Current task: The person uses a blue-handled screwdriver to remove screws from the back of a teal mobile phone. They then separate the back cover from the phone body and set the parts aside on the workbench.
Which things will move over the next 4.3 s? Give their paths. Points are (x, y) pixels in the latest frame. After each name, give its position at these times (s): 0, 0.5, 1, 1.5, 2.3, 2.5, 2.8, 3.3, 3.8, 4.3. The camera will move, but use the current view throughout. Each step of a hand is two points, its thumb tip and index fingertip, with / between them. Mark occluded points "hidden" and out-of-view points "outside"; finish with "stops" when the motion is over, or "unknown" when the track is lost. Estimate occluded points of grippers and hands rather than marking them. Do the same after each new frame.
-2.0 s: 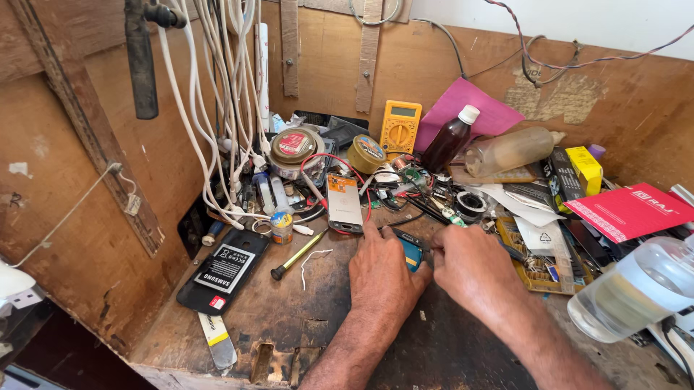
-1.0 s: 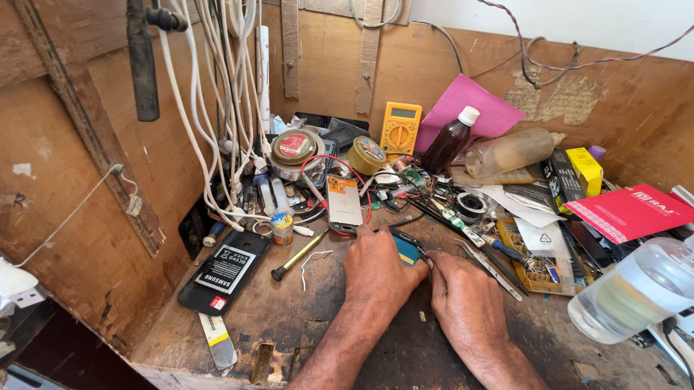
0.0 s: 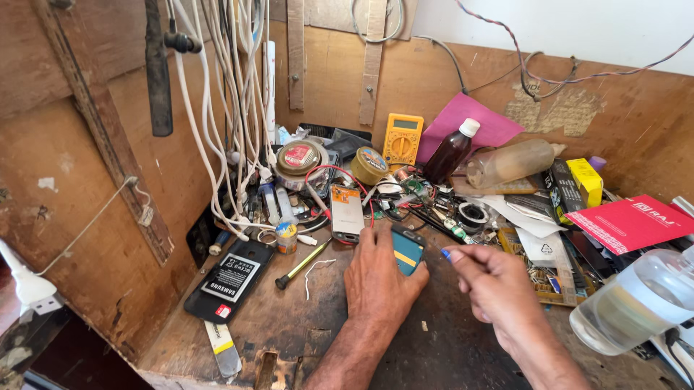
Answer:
teal mobile phone: (403, 253) (415, 246) (417, 249) (427, 237) (403, 216) (404, 219) stops
blue-handled screwdriver: (447, 255) (459, 237) (458, 237) (485, 234) (465, 237) (466, 247) (474, 249) (484, 231) (474, 230) (465, 228)
left hand: (423, 268)/(387, 226) (433, 266)/(403, 212) (432, 270)/(406, 217) (434, 257)/(399, 214) (408, 221)/(399, 209) (408, 225)/(397, 205) (406, 223)/(397, 201) (407, 225)/(396, 215) stops
right hand: (454, 258)/(444, 256) (446, 239)/(442, 247) (440, 242)/(438, 247) (473, 235)/(472, 246) (469, 251)/(472, 224) (458, 255)/(460, 228) (461, 249)/(464, 221) (479, 230)/(489, 216) (463, 232)/(494, 201) (456, 232)/(482, 201)

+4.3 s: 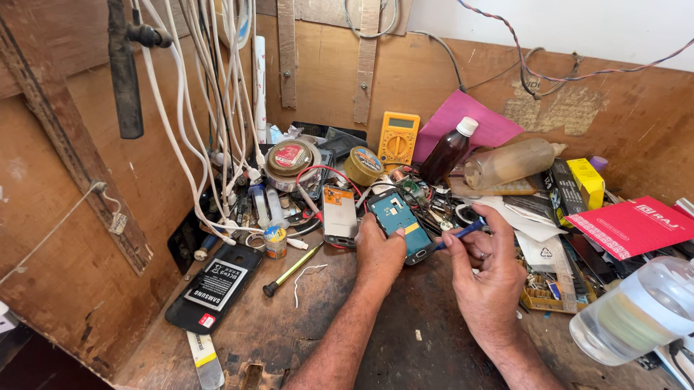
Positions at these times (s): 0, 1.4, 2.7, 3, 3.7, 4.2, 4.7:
right hand: (451, 238)/(478, 205) (444, 241)/(461, 205) (442, 244)/(467, 207) (435, 245)/(466, 201) (447, 231)/(471, 200) (456, 237)/(475, 201) (449, 242)/(470, 205)

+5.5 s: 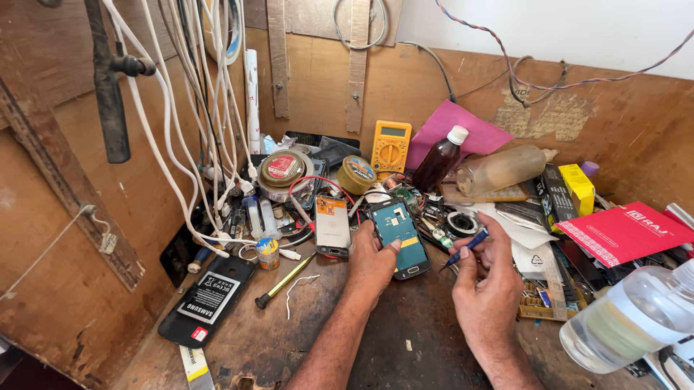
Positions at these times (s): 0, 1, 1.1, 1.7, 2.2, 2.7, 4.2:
teal mobile phone: (399, 239) (406, 253) (407, 254) (407, 258) (408, 261) (402, 262) (406, 273)
blue-handled screwdriver: (465, 249) (476, 247) (475, 247) (476, 251) (471, 252) (476, 257) (446, 263)
left hand: (397, 242)/(389, 230) (407, 247)/(390, 216) (408, 249)/(393, 214) (407, 250)/(398, 215) (406, 252)/(397, 217) (402, 239)/(395, 223) (403, 251)/(398, 231)
right hand: (465, 250)/(482, 216) (460, 253)/(502, 217) (460, 252)/(499, 217) (465, 253)/(496, 228) (459, 253)/(492, 222) (457, 254)/(482, 250) (436, 265)/(435, 254)

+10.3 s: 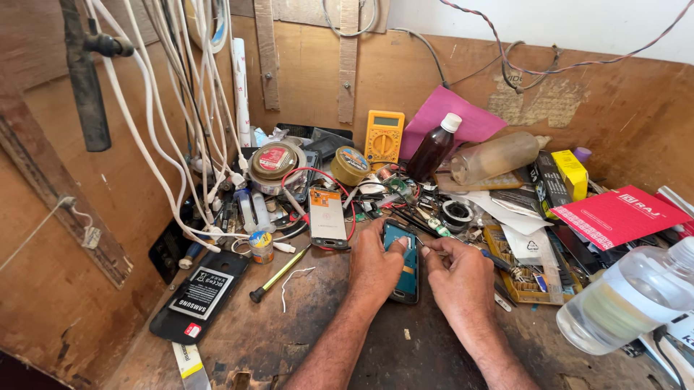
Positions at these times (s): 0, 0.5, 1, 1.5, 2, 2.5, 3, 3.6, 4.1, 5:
teal mobile phone: (400, 262) (399, 262) (401, 259) (396, 248) (392, 236) stops
blue-handled screwdriver: hidden hidden (444, 261) (462, 244) (466, 233) (469, 225) (458, 230) (452, 231) (462, 226) (460, 229)
left hand: (403, 240)/(396, 223) (401, 239)/(393, 221) (403, 238)/(391, 220) (396, 224)/(382, 215) (394, 230)/(372, 215) (394, 230)/(371, 215) (395, 231)/(373, 217) (396, 233)/(375, 217) (394, 232)/(378, 215) (391, 229)/(378, 208)
right hand: (427, 253)/(428, 250) (427, 250)/(427, 242) (428, 247)/(426, 237) (446, 241)/(445, 228) (451, 231)/(448, 214) (454, 225)/(446, 220) (438, 230)/(432, 225) (430, 232)/(426, 228) (449, 224)/(441, 222) (448, 226)/(438, 225)

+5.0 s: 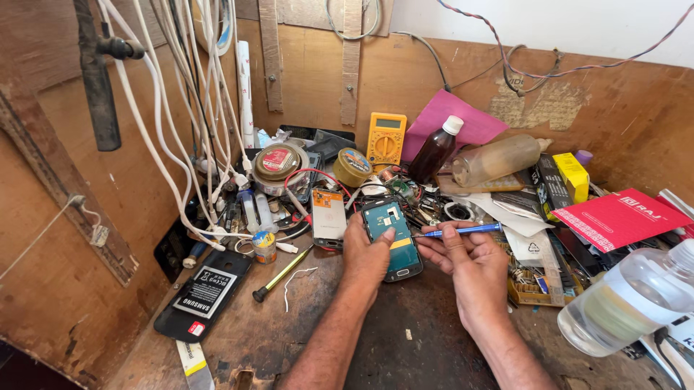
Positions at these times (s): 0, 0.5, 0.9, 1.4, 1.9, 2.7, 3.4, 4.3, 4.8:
teal mobile phone: (391, 239) (399, 239) (408, 235) (408, 232) (407, 231) (395, 224) stops
blue-handled screwdriver: (462, 231) (468, 230) (478, 232) (478, 230) (471, 234) (473, 237) (453, 240) (452, 240) (467, 233)
left hand: (393, 230)/(380, 210) (404, 230)/(389, 216) (413, 245)/(405, 231) (410, 237)/(397, 227) (409, 237)/(395, 229) (399, 231)/(384, 222) (400, 231)/(387, 223) (396, 229)/(379, 228) (396, 229)/(380, 220)
right hand: (450, 228)/(440, 227) (454, 227)/(447, 225) (468, 225)/(459, 226) (465, 225)/(456, 222) (456, 228)/(450, 225) (455, 234)/(451, 232) (435, 242)/(435, 238) (434, 243)/(435, 239) (449, 234)/(446, 231)

